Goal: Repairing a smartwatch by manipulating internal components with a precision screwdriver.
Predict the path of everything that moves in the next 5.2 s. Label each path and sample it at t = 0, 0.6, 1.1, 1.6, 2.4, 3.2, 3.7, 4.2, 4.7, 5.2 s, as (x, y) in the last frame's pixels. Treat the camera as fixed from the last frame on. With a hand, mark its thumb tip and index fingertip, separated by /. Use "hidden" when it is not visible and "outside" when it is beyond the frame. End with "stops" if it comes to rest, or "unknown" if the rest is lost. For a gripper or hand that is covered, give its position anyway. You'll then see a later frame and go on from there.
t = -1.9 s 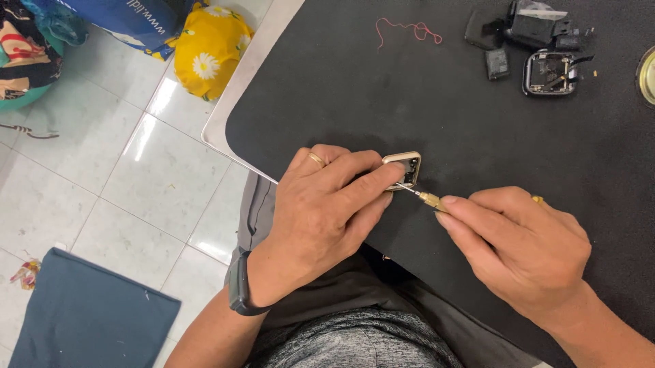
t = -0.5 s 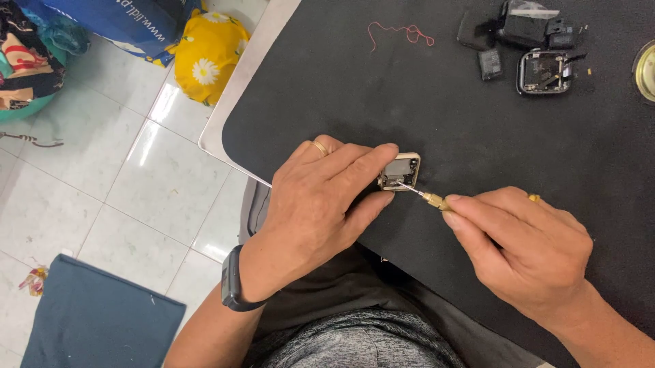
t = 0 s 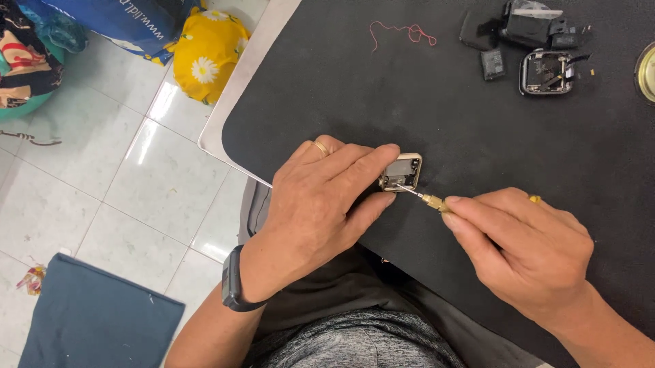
open gold smartwatch case: (400, 172) (400, 173) (400, 172) (400, 172) (401, 173) (404, 178) (413, 180) stops
gold precision screwdriver with purple band: (441, 205) (442, 206) (442, 205) (441, 205) (442, 205) (469, 224) (460, 219) (460, 217) (457, 217) (500, 222)
left hand: (394, 187)/(392, 149) (393, 188)/(393, 149) (394, 188)/(393, 149) (394, 185)/(393, 149) (393, 186)/(394, 150) (392, 187)/(399, 160) (393, 186)/(407, 168) (394, 183)/(406, 167) (394, 184)/(406, 166) (396, 187)/(401, 162)
right hand: (453, 200)/(454, 205) (457, 200)/(454, 205) (457, 203)/(455, 203) (455, 199)/(454, 206) (457, 199)/(455, 205) (482, 214)/(485, 219) (477, 209)/(477, 225) (480, 206)/(474, 223) (476, 205)/(471, 223) (486, 228)/(496, 202)

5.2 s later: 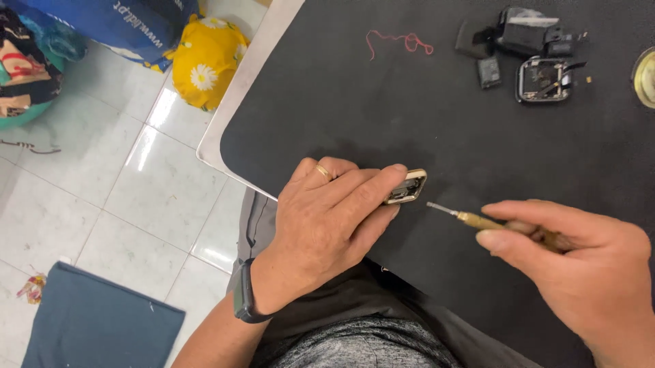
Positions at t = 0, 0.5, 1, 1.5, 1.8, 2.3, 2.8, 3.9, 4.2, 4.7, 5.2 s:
gold precision screwdriver with purple band: (497, 227) (501, 230) (497, 236) (489, 236) (488, 238) (487, 238) (484, 237) stops
right hand: (484, 234)/(494, 207) (481, 227)/(482, 214) (472, 229)/(477, 219) (463, 224)/(470, 218) (464, 223)/(471, 220) (464, 226)/(470, 220) (463, 225)/(470, 220) (460, 224)/(464, 222) (461, 224)/(466, 217) (461, 224)/(466, 222) (461, 222)/(465, 222)

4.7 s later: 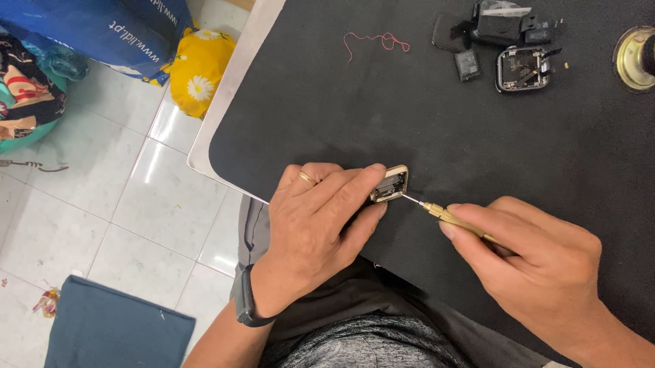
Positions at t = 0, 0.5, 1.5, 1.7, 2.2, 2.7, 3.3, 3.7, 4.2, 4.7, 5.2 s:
gold precision screwdriver with purple band: (468, 227) (468, 227) (469, 227) (469, 227) (469, 228) (467, 229) (468, 229) (463, 227) (462, 227) (452, 225) (478, 227)
left hand: (381, 194)/(379, 168) (382, 195)/(379, 169) (384, 194)/(379, 168) (384, 193)/(378, 168) (382, 194)/(380, 170) (379, 193)/(387, 174) (381, 188)/(390, 181) (378, 188)/(387, 182) (382, 180)/(387, 172) (385, 180)/(388, 175) (384, 184)/(385, 169)
right hand: (449, 216)/(452, 214) (448, 215)/(451, 214) (450, 212)/(453, 212) (449, 214)/(453, 212) (450, 214)/(451, 215) (452, 209)/(452, 215) (451, 211)/(453, 216) (453, 209)/(453, 218) (452, 209)/(451, 218) (452, 212)/(448, 224) (463, 219)/(459, 212)

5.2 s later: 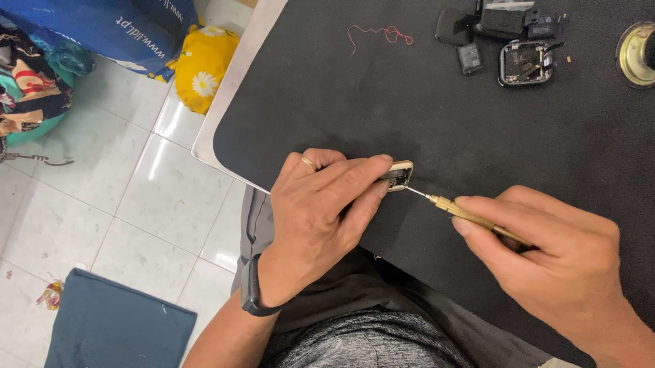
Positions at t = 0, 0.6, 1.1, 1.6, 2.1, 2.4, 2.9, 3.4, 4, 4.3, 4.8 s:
open gold smartwatch case: (396, 176) (396, 174) (394, 171) (409, 170) stops
gold precision screwdriver with purple band: (478, 220) (528, 195) (536, 178) (529, 185) (532, 179) (583, 155) outside outside (643, 151) (635, 148) (640, 146)
left hand: (384, 175)/(386, 160) (382, 165)/(386, 161) (385, 164)/(385, 157) (440, 187)/(438, 179) (461, 187)/(465, 181) (529, 168)/(537, 158) (536, 135)/(529, 141) (540, 138)/(512, 142) (520, 129)/(519, 136) (516, 139)/(516, 136) (496, 119)/(507, 85)
right hand: (463, 211)/(459, 205) (541, 205)/(541, 187) (556, 165)/(555, 184) (545, 174)/(547, 188) (546, 164)/(543, 179) (570, 156)/(546, 145) (653, 128)/(624, 133) outside/(616, 137) (631, 135)/(606, 153) (619, 133)/(599, 153) (626, 129)/(605, 150)

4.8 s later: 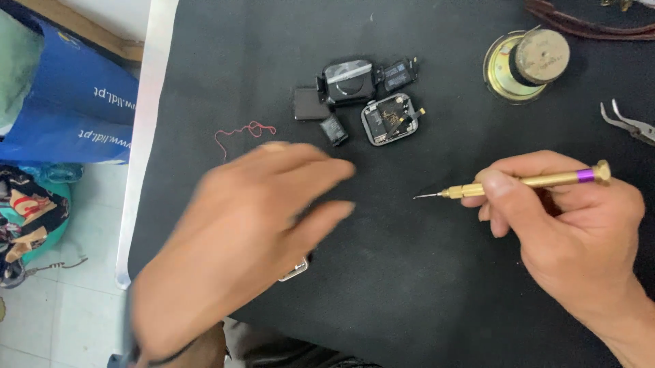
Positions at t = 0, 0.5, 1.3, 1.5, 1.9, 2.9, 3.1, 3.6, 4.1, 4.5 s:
open gold smartwatch case: (295, 270) (291, 262) (369, 263) (367, 262) (352, 266) (348, 258) stops
gold precision screwdriver with purple band: (513, 185) (535, 173) (569, 161) (556, 170) (491, 273) (447, 279) (445, 280) (438, 280) stops
left hand: (340, 209)/(346, 168) (304, 262)/(292, 238) (356, 261)/(372, 245) (355, 255)/(368, 243) (335, 278)/(344, 249) (333, 267)/(340, 237) (335, 265)/(339, 237) (333, 263)/(340, 233) (337, 262)/(344, 234) (340, 273)/(344, 244)
right hand: (493, 171)/(484, 193) (527, 155)/(511, 183) (577, 127)/(537, 170) (555, 139)/(524, 184) (462, 262)/(455, 265) (418, 273)/(420, 255) (415, 274)/(418, 255) (406, 277)/(410, 262) (402, 277)/(406, 257) (399, 276)/(404, 265)

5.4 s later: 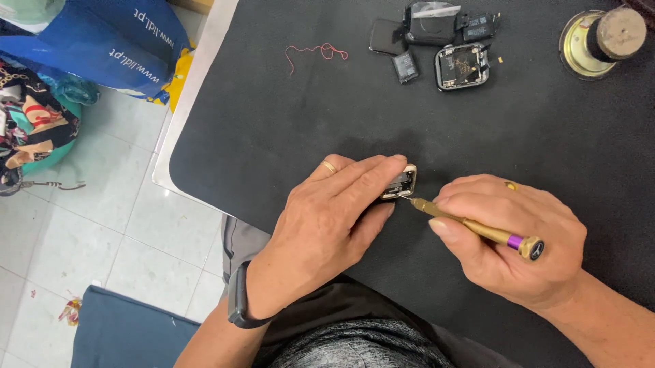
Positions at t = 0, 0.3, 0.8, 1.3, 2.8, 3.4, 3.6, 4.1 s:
gold precision screwdriver with purple band: (473, 225) (471, 227) (478, 227) (476, 223) (480, 224) (486, 220) (501, 203) (508, 186)
right hand: (438, 218)/(447, 209) (434, 220)/(449, 211) (444, 220)/(457, 207) (438, 218)/(455, 202) (436, 215)/(443, 209) (442, 210)/(449, 201) (459, 192)/(452, 196) (472, 170)/(459, 180)

